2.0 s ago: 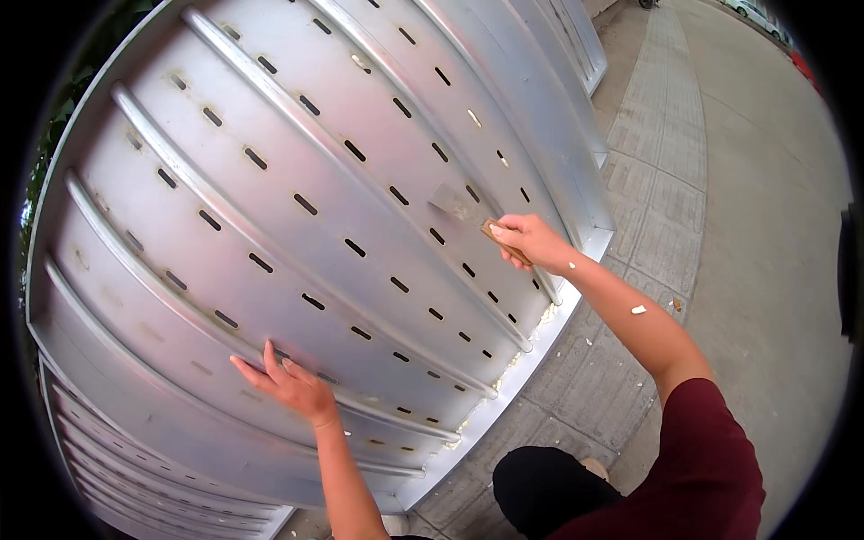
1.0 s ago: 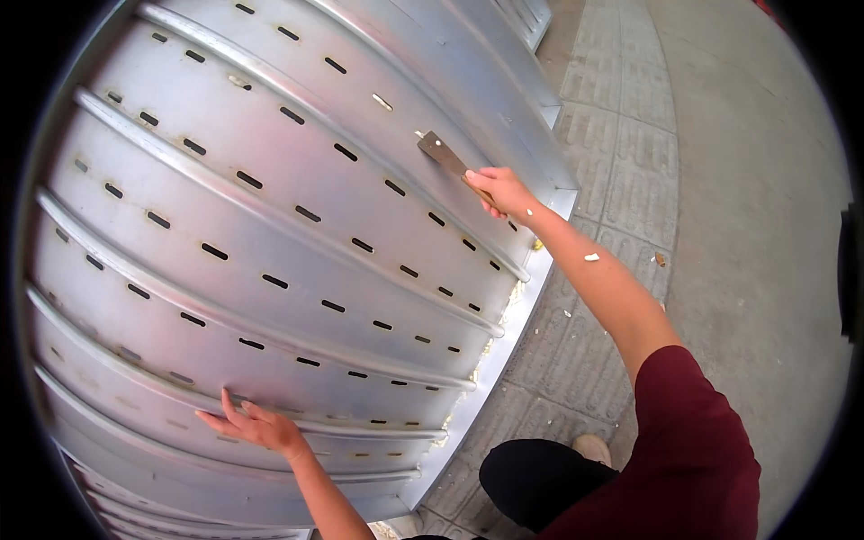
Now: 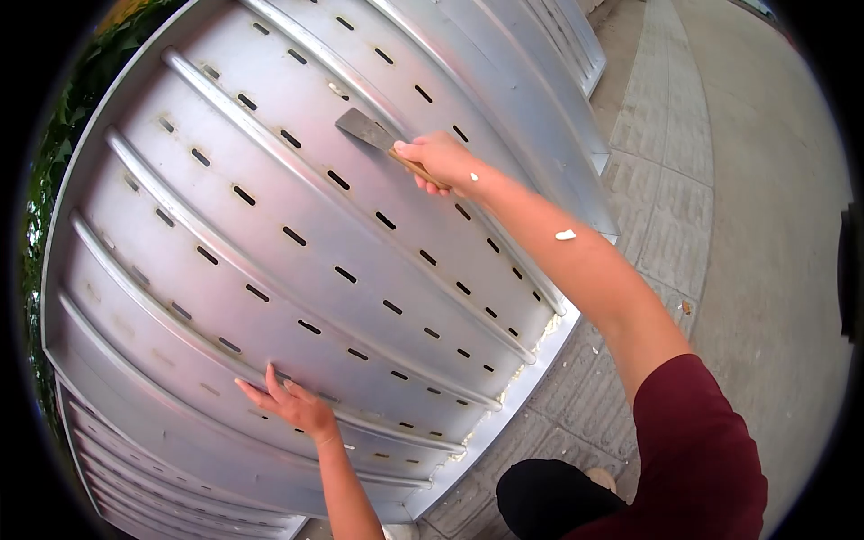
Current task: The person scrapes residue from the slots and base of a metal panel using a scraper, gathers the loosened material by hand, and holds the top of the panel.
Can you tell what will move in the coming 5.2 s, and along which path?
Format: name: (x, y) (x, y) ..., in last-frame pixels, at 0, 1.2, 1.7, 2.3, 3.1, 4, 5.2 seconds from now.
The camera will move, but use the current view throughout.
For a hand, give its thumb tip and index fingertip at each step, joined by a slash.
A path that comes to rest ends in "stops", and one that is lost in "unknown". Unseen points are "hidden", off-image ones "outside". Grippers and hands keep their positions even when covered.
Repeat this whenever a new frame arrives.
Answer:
wooden-handled metal scraper: (389, 147) (583, 310) (594, 291) (571, 350) (468, 467) (445, 459) (444, 478)
left hand: (283, 384)/(267, 364) (286, 380)/(265, 363) (287, 379)/(266, 360) (287, 378)/(267, 360) (456, 478)/(439, 465) (450, 484)/(440, 480) (478, 459)/(489, 446)
right hand: (395, 144)/(409, 169) (590, 320)/(591, 330) (603, 301)/(602, 310) (583, 358)/(584, 358) (458, 463)/(463, 458) (446, 466)/(445, 461) (448, 480)/(441, 473)

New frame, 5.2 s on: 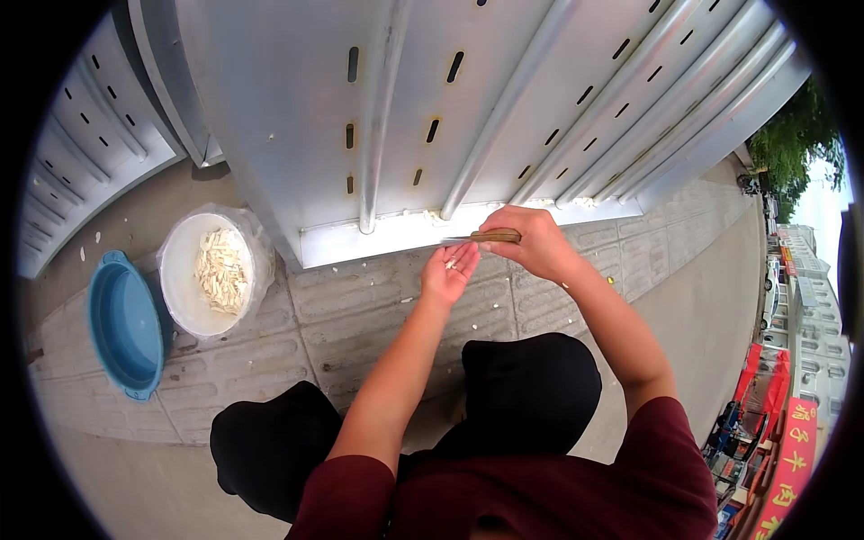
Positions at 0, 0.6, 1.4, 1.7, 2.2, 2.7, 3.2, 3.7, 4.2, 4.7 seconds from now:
wooden-handled metal scraper: (481, 236) (426, 229) (397, 229) (424, 228) (375, 241) (328, 237) (346, 251) (424, 211) (424, 218) (523, 219)
handful of white residue scraps: (451, 265) (418, 261) (403, 263) (407, 267) (390, 270) (375, 270) (375, 273) (378, 277) (413, 270) (456, 282)
left hand: (437, 244)/(459, 241) (403, 244)/(418, 234) (380, 248)/(395, 237) (387, 253)/(405, 246) (373, 256)/(385, 248) (355, 257)/(367, 245) (355, 260)/(368, 250) (354, 263)/(376, 254) (392, 256)/(414, 246) (445, 261)/(459, 258)
right hand: (487, 243)/(486, 227) (428, 235)/(426, 220) (398, 241)/(395, 225) (426, 241)/(420, 225) (380, 255)/(370, 238) (331, 247)/(326, 233) (354, 260)/(348, 245) (425, 219)/(426, 205) (421, 232)/(423, 216) (531, 226)/(532, 201)

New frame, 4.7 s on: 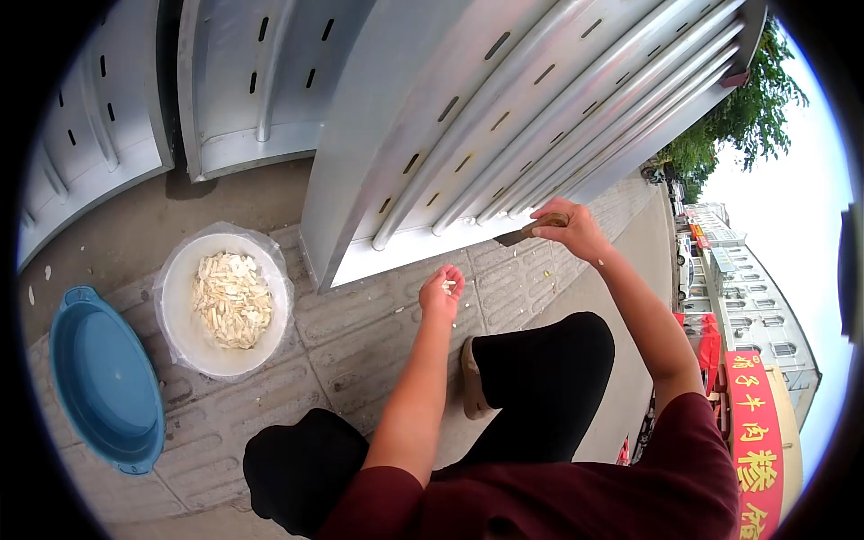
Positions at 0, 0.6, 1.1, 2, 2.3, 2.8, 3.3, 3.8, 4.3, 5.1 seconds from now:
wooden-handled metal scraper: (529, 229) (483, 237) (584, 212) (590, 206) (586, 205) (583, 207) (578, 209) (580, 211) (565, 204) (558, 213)
handful of white residue scraps: (448, 286) (432, 275) (492, 267) (543, 239) (534, 243) (544, 243) (530, 242) (532, 242) (518, 242) (512, 243)
left hand: (437, 269)/(448, 266) (414, 264)/(426, 256) (486, 252)/(491, 254) (539, 227)/(544, 232) (531, 229)/(534, 234) (538, 230)/(545, 234) (522, 231)/(530, 231) (525, 229)/(532, 230) (510, 232)/(518, 230) (502, 233)/(512, 229)
right hand: (536, 234)/(534, 217) (489, 245)/(480, 234) (588, 217)/(585, 210) (591, 213)/(590, 206) (587, 211)/(586, 204) (583, 210)/(582, 205) (579, 212)/(576, 206) (582, 217)/(578, 210) (565, 206)/(563, 201) (560, 219)/(557, 210)

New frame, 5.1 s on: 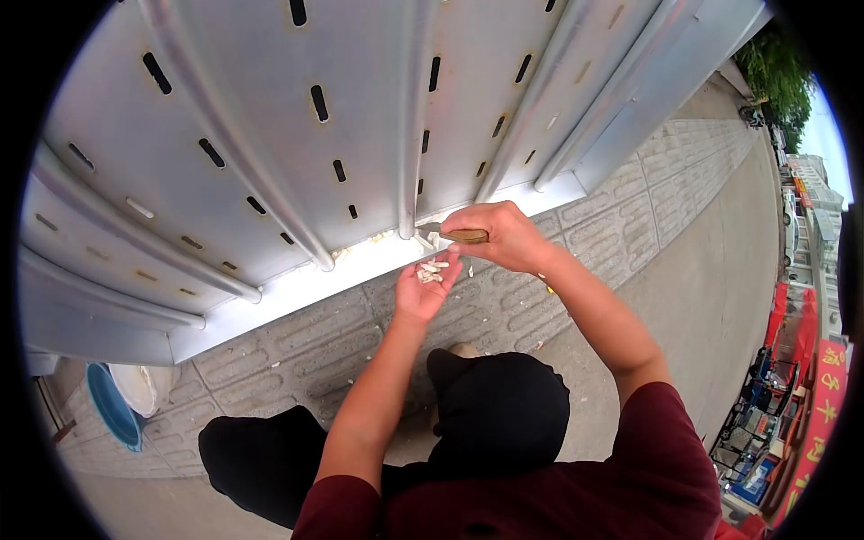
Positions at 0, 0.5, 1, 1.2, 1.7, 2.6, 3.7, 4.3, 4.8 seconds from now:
wooden-handled metal scraper: (452, 235) (471, 226) (449, 243) (458, 227) (457, 227) (436, 260) (333, 278) (342, 271) (329, 305)
handful of white residue scraps: (432, 271) (432, 273) (428, 273) (429, 273) (427, 276) (424, 277) (366, 292) (369, 293) (356, 298)
left hand: (414, 257)/(433, 246) (418, 258)/(439, 246) (415, 258)/(434, 248) (413, 258)/(434, 249) (410, 259)/(434, 250) (406, 266)/(430, 257) (349, 279)/(361, 264) (351, 282)/(363, 268) (338, 289)/(350, 274)
right hand: (456, 249)/(449, 229) (474, 239)/(468, 219) (457, 258)/(449, 240) (462, 243)/(455, 222) (462, 241)/(456, 222) (439, 266)/(434, 244) (333, 288)/(327, 268) (347, 282)/(340, 262) (334, 313)/(323, 295)

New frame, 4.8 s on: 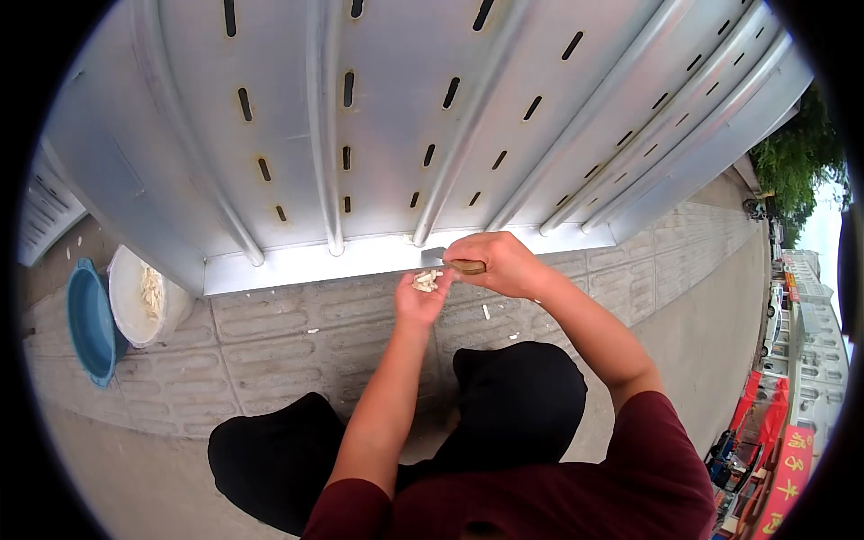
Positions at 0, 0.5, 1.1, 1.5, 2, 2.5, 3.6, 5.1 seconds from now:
wooden-handled metal scraper: (454, 263) (423, 260) (423, 262) (369, 242) (409, 261) (420, 242) (372, 237) (149, 298)
handful of white residue scraps: (427, 281) (411, 282) (403, 285) (376, 286) (384, 287) (387, 287) (376, 286) hidden
left hand: (411, 269)/(427, 258) (395, 270)/(408, 257) (385, 273)/(399, 261) (355, 276)/(363, 261) (362, 276)/(372, 261) (365, 276)/(375, 265) (355, 279)/(362, 265) (147, 366)/(132, 310)
right hand: (456, 271)/(450, 253) (418, 272)/(409, 254) (418, 278)/(411, 261) (354, 260)/(350, 243) (396, 282)/(384, 263) (407, 265)/(397, 248) (351, 258)/(345, 243) (226, 336)/(194, 310)

